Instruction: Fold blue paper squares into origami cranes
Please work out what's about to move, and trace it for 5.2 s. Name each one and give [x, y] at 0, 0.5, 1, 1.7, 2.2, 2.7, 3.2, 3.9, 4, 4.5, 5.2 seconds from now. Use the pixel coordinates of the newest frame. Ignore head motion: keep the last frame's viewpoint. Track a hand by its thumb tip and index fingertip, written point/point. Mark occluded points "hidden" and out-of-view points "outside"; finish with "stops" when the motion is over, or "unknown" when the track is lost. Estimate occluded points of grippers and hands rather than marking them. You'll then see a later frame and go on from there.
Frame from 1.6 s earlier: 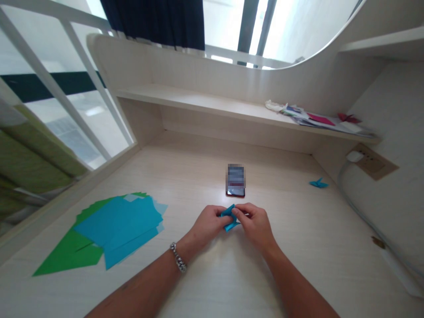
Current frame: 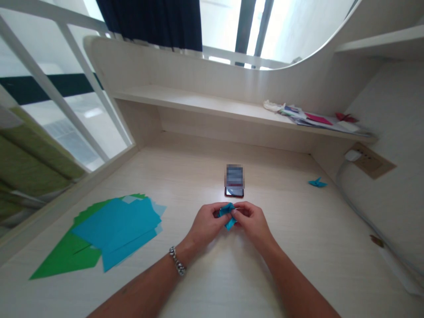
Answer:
partly folded blue origami paper: [229, 214] [233, 216] [236, 219] [230, 217] [229, 217] [233, 227] stops
left hand: [234, 215]/[238, 208] [231, 209]/[235, 205] [236, 217]/[240, 207] [233, 211]/[238, 210] [233, 212]/[233, 211] [235, 220]/[236, 222] [235, 222]/[234, 224] [235, 222]/[235, 223] [234, 222]/[235, 224] [236, 224]/[235, 226] [237, 219]/[236, 221]
right hand: [232, 211]/[231, 208] [234, 210]/[234, 208] [235, 214]/[235, 211] [234, 212]/[230, 209] [232, 211]/[231, 210] [233, 212]/[232, 211] [234, 211]/[233, 211] [239, 204]/[234, 208] [236, 207]/[234, 210] [239, 205]/[236, 208] [235, 211]/[234, 212]

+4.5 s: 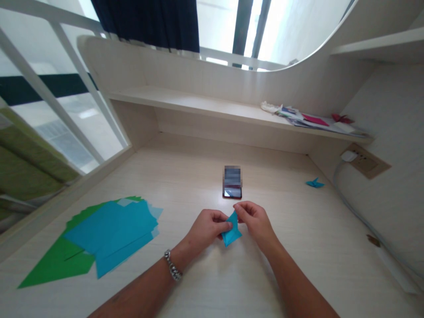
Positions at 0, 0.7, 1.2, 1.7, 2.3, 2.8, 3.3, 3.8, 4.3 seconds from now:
partly folded blue origami paper: [233, 230] [232, 228] [230, 216] [229, 217] [230, 221] [230, 212] [228, 214] [233, 211] [230, 210]
left hand: [234, 226]/[233, 228] [235, 221]/[234, 223] [236, 225]/[233, 211] [229, 213]/[230, 207] [230, 216]/[230, 210] [234, 219]/[231, 214] [224, 210]/[223, 203] [217, 200]/[218, 193] [228, 211]/[230, 210]
right hand: [237, 207]/[234, 210] [233, 213]/[231, 214] [234, 211]/[232, 211] [233, 214]/[232, 210] [232, 217]/[234, 212] [236, 209]/[239, 202] [233, 211]/[234, 213] [237, 207]/[238, 209] [233, 213]/[232, 209]

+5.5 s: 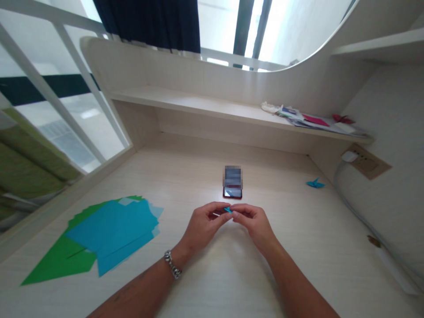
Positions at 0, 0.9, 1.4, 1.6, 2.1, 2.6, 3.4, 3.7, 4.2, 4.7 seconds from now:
partly folded blue origami paper: [228, 210] [228, 207] [221, 208] [222, 213] [225, 221] [224, 217] [224, 214] [225, 216] stops
left hand: [231, 215]/[231, 207] [229, 211]/[230, 205] [227, 213]/[227, 197] [228, 217]/[230, 206] [228, 219]/[231, 212] [227, 216]/[231, 212] [224, 211]/[227, 207] [222, 216]/[227, 202] [225, 210]/[227, 205] [228, 212]/[229, 207]
right hand: [233, 215]/[231, 209] [236, 211]/[231, 210] [232, 215]/[224, 214] [238, 209]/[232, 205] [233, 211]/[230, 214] [232, 212]/[231, 214] [230, 211]/[229, 207] stops

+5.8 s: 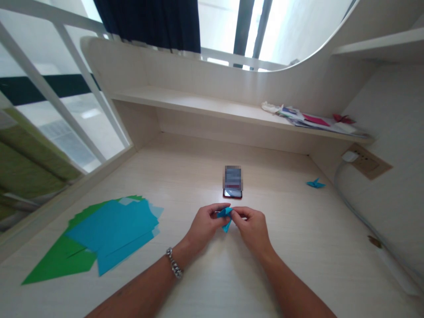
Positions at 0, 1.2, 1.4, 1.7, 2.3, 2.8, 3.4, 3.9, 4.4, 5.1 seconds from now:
left hand: [231, 218]/[232, 206] [233, 218]/[233, 226] [234, 221]/[233, 229] [231, 213]/[233, 211] [224, 212]/[224, 203] [225, 209]/[223, 201] [232, 216]/[233, 213] [232, 216]/[232, 206] [229, 206]/[235, 205] [231, 212]/[235, 206]
right hand: [234, 213]/[228, 212] [234, 211]/[229, 209] [233, 212]/[230, 212] [232, 211]/[233, 203] [225, 219]/[228, 209] [223, 229]/[228, 209] [230, 214]/[228, 209] [230, 211]/[227, 210] [234, 208]/[231, 208] [231, 213]/[229, 208]

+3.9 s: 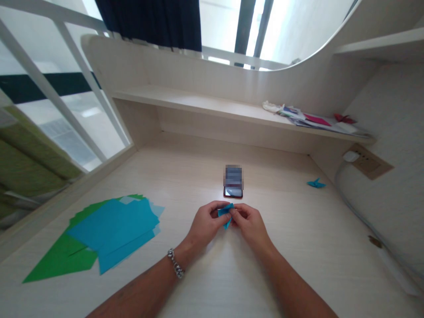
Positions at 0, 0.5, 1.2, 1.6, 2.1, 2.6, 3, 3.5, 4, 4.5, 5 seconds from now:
partly folded blue origami paper: [226, 214] [233, 213] [232, 217] [230, 217] [231, 218] [230, 217] [231, 222] [231, 225] stops
left hand: [233, 216]/[233, 206] [230, 206]/[236, 205] [233, 212]/[236, 205] [231, 210]/[234, 206] [233, 214]/[233, 214] [233, 213]/[232, 213] [236, 217]/[232, 220] [237, 222]/[232, 223] [237, 221]/[234, 224] [237, 225]/[234, 226] [237, 220]/[235, 224]
right hand: [231, 211]/[228, 209] [235, 208]/[232, 207] [232, 213]/[230, 207] [233, 212]/[229, 206] [232, 214]/[229, 214] [232, 212]/[231, 214] [233, 212]/[230, 211] [232, 215]/[230, 217] [234, 215]/[232, 216] [233, 214]/[232, 217] [235, 212]/[232, 213]

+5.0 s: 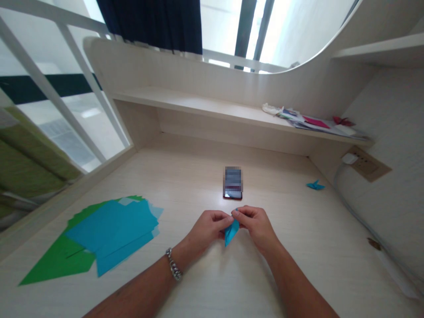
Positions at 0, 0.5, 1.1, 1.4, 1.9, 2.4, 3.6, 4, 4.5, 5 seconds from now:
partly folded blue origami paper: [232, 230] [233, 228] [231, 221] [232, 218] [232, 218] [235, 215] [232, 218] stops
left hand: [236, 221]/[234, 225] [236, 222]/[235, 226] [234, 216]/[231, 212] [235, 216]/[230, 210] [235, 219]/[231, 211] [236, 220]/[232, 215] [235, 222]/[233, 214] [232, 217]/[231, 212] stops
right hand: [234, 213]/[231, 215] [242, 204]/[236, 207] [231, 214]/[229, 211] [233, 211]/[232, 212] [233, 213]/[231, 209] [236, 211]/[235, 206] [233, 212]/[233, 209] [232, 216]/[231, 209] [236, 218]/[234, 213] [233, 218]/[235, 212]

